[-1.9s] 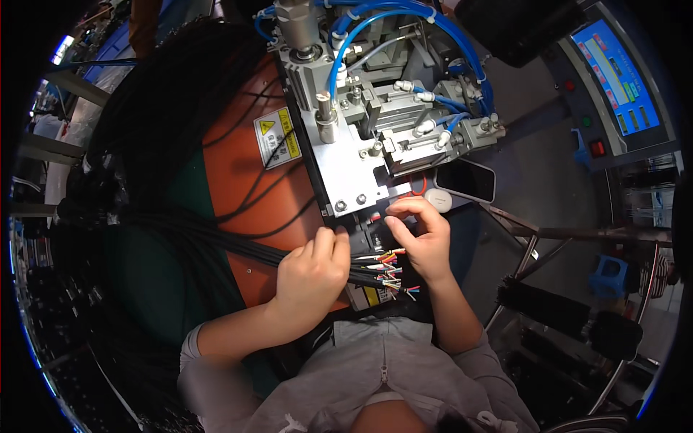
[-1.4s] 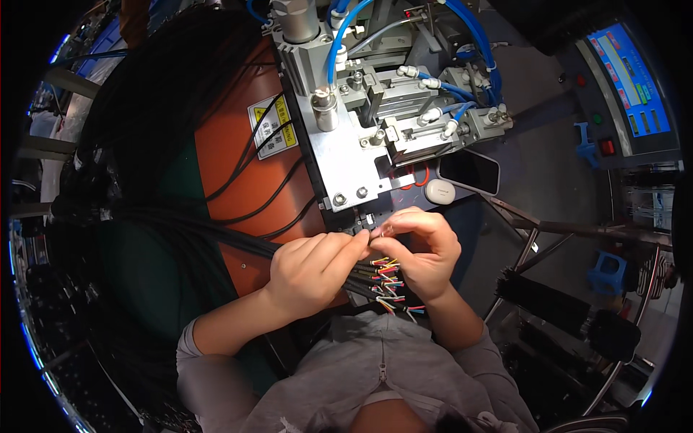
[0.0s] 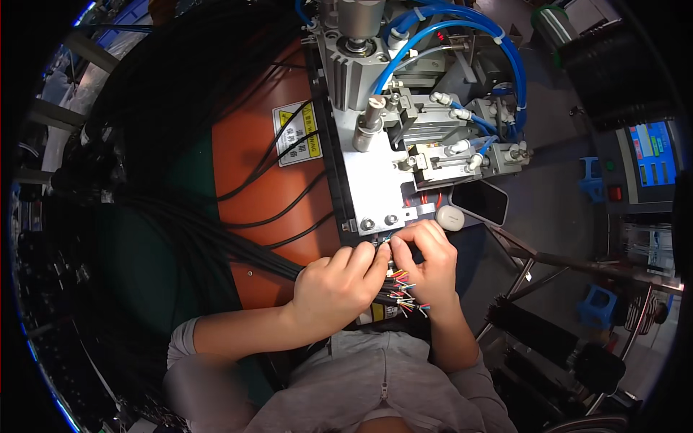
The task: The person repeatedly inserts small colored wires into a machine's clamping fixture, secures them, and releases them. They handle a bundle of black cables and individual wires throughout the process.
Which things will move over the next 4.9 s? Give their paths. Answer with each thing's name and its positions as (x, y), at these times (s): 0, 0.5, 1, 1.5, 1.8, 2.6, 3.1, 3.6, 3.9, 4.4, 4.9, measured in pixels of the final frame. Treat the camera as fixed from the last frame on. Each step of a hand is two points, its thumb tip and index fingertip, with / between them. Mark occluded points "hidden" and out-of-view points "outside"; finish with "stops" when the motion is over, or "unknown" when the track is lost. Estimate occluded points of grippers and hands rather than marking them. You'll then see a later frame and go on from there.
bundle of black cables: (277, 263) (277, 260) (269, 257) (271, 255) (269, 250) (277, 254) (280, 264) (276, 251) (272, 255) (273, 246) (276, 248)
black cable with colored wires: hidden hidden hidden (380, 266) (381, 257) (385, 258) (382, 243) (380, 239) hidden hidden hidden
left hand: (366, 270)/(378, 247) (360, 267)/(375, 248) (358, 262)/(366, 248) (367, 271)/(379, 253) (364, 269)/(369, 252) (368, 271)/(377, 262) (366, 264)/(383, 247) (362, 260)/(371, 246) (345, 264)/(353, 248) (375, 268)/(375, 252) (366, 268)/(372, 253)
right hand: (396, 241)/(400, 242) (390, 239)/(390, 242) (391, 239)/(399, 239) (384, 273)/(385, 265) (382, 259)/(402, 248) (397, 265)/(402, 261) (395, 246)/(400, 249) (393, 236)/(394, 239) (391, 281)/(390, 270) (384, 267)/(399, 251) (384, 252)/(398, 251)

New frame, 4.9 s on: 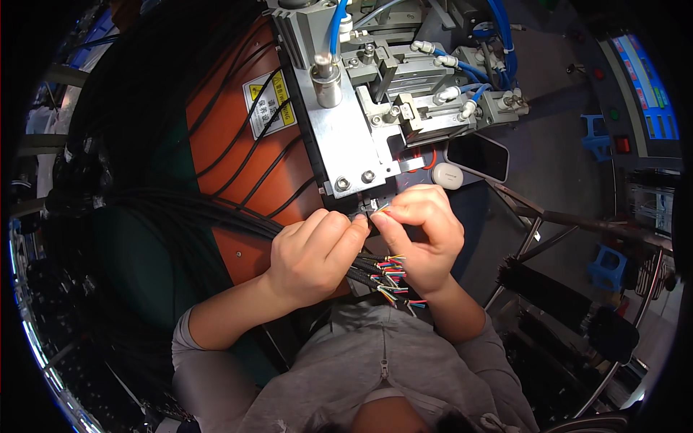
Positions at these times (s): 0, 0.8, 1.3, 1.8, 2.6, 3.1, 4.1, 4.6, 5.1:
bundle of black cables: (258, 224) (266, 240) (258, 228) (253, 228) (255, 230) (263, 234) (262, 230) (256, 226) (253, 219)
black cable with colored wires: hidden hidden hidden (379, 233) (367, 216) (380, 214) (372, 203) hidden hidden
left hand: (355, 235)/(358, 218) (353, 237)/(364, 209) (349, 225)/(358, 208) (362, 241)/(374, 213) (358, 234)/(353, 228) (356, 242)/(372, 218) (357, 225)/(366, 208) (341, 228)/(341, 216) (359, 230)/(360, 211)
right hand: (373, 216)/(387, 213) (387, 208)/(392, 209) (383, 196)/(384, 200) (383, 242)/(383, 229) (371, 218)/(384, 211) (389, 214)/(394, 211) (382, 198)/(383, 203) (385, 235)/(376, 225) (377, 232)/(395, 204)

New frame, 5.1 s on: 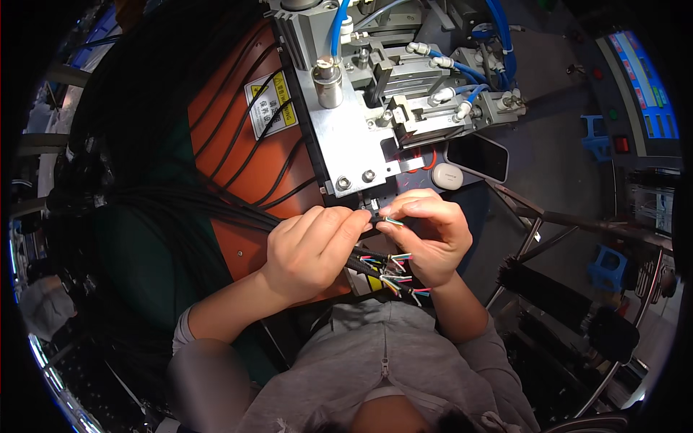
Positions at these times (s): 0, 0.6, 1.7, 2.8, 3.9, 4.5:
bundle of black cables: (256, 219) (261, 226) (263, 225) (259, 220) (268, 224) (268, 227)
black cable with colored wires: (376, 219) (368, 211) (372, 202) hidden hidden hidden
black cable with colored wires: hidden hidden hidden (373, 224) (382, 215) (373, 207)
left hand: (360, 230)/(361, 211) (354, 236)/(359, 216) (355, 223)/(367, 205) (359, 235)/(360, 219) (359, 240)/(378, 219) (355, 231)/(373, 208)
right hand: (378, 232)/(395, 204) (376, 210)/(390, 209) (386, 199)/(385, 204) (369, 225)/(393, 209) (391, 210)/(395, 208) (385, 202)/(388, 203)

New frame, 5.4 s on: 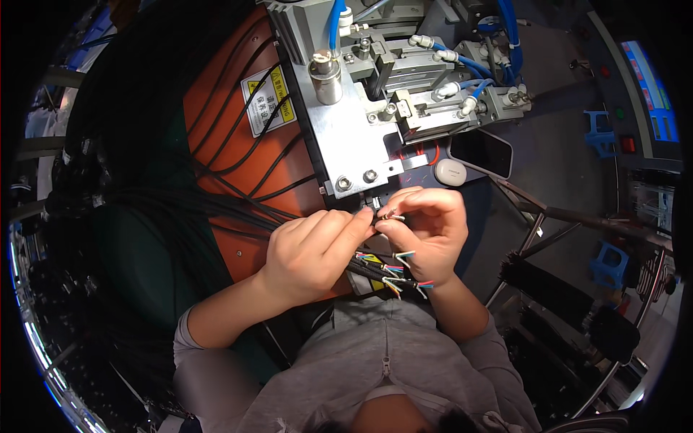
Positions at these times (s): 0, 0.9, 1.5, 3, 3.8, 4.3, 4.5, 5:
bundle of black cables: (258, 216) (264, 222) (268, 230) (258, 220) (258, 216) (264, 224) stops
black cable with colored wires: (377, 220) (378, 215) (375, 203) hidden hidden hidden hidden hidden
black cable with colored wires: hidden hidden hidden (374, 226) (377, 227) (379, 209) (375, 205) (374, 202)
left hand: (363, 236)/(365, 210) (357, 235)/(366, 216) (355, 232)/(366, 208) (368, 236)/(364, 222) (366, 237)/(368, 225) (354, 237)/(374, 210) (351, 233)/(370, 208) (358, 228)/(375, 202)
right hand: (375, 229)/(391, 212) (391, 220)/(398, 218) (387, 198)/(392, 202) (379, 230)/(377, 219) (382, 229)/(383, 217) (392, 204)/(396, 201) (389, 205)/(393, 203) (388, 197)/(394, 198)

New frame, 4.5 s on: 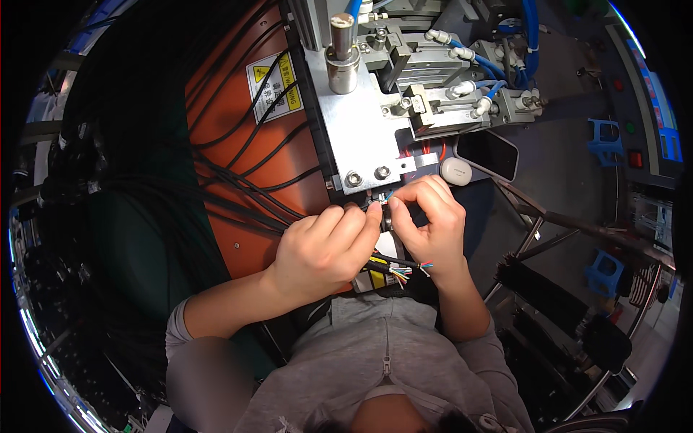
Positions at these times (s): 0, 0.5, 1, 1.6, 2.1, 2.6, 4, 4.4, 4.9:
bundle of black cables: (266, 218) (268, 217) (267, 211) (263, 207) (260, 206) (259, 211) (248, 212) (250, 207) (250, 213)
black cable with colored wires: (380, 201) (379, 198) (379, 197) (381, 189) (373, 187) (376, 195) (369, 205) (370, 209) hidden
left hand: (354, 229)/(375, 204) (361, 224)/(380, 199) (363, 225)/(373, 205) (355, 218)/(376, 193) (349, 217)/(365, 194) (344, 223)/(356, 205) (335, 227)/(355, 212) (339, 224)/(352, 209) (327, 227)/(336, 211)
right hand: (394, 202)/(399, 200) (393, 193)/(399, 195) (395, 196)/(398, 190) (389, 182)/(393, 182) (387, 181)/(391, 178) (424, 190)/(428, 190) (380, 235)/(384, 202) (373, 224)/(376, 200) (407, 234)/(411, 214)

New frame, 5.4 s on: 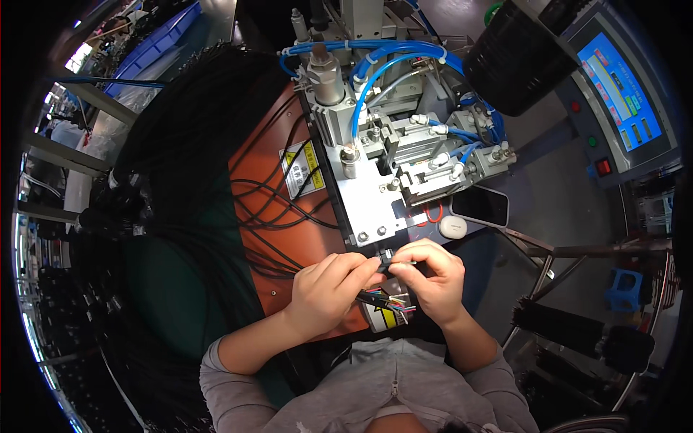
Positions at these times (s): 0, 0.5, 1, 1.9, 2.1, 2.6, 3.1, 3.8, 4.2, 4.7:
bundle of black cables: (281, 271) (285, 266) (290, 271) (303, 276) (303, 269) (290, 265) (289, 263) (285, 268) (285, 267) (290, 272)
black cable with colored wires: hidden hidden hidden hidden hidden hidden (364, 270) (391, 270) (389, 264) (385, 262)
left hand: (378, 282)/(375, 262) (375, 279)/(369, 268) (367, 279)/(372, 268) (374, 274)/(389, 257) (378, 273)/(388, 257) (368, 276)/(379, 258) (353, 275)/(357, 257) (373, 284)/(385, 265) (376, 275)/(377, 269) (370, 280)/(374, 269)
right hand: (391, 269)/(396, 260) (382, 269)/(383, 258) (390, 265)/(399, 258) (398, 253)/(402, 252) (399, 251)/(400, 254) (394, 245)/(399, 243) (373, 283)/(365, 269) (392, 276)/(399, 266) (391, 265)/(391, 258) (387, 262)/(398, 260)

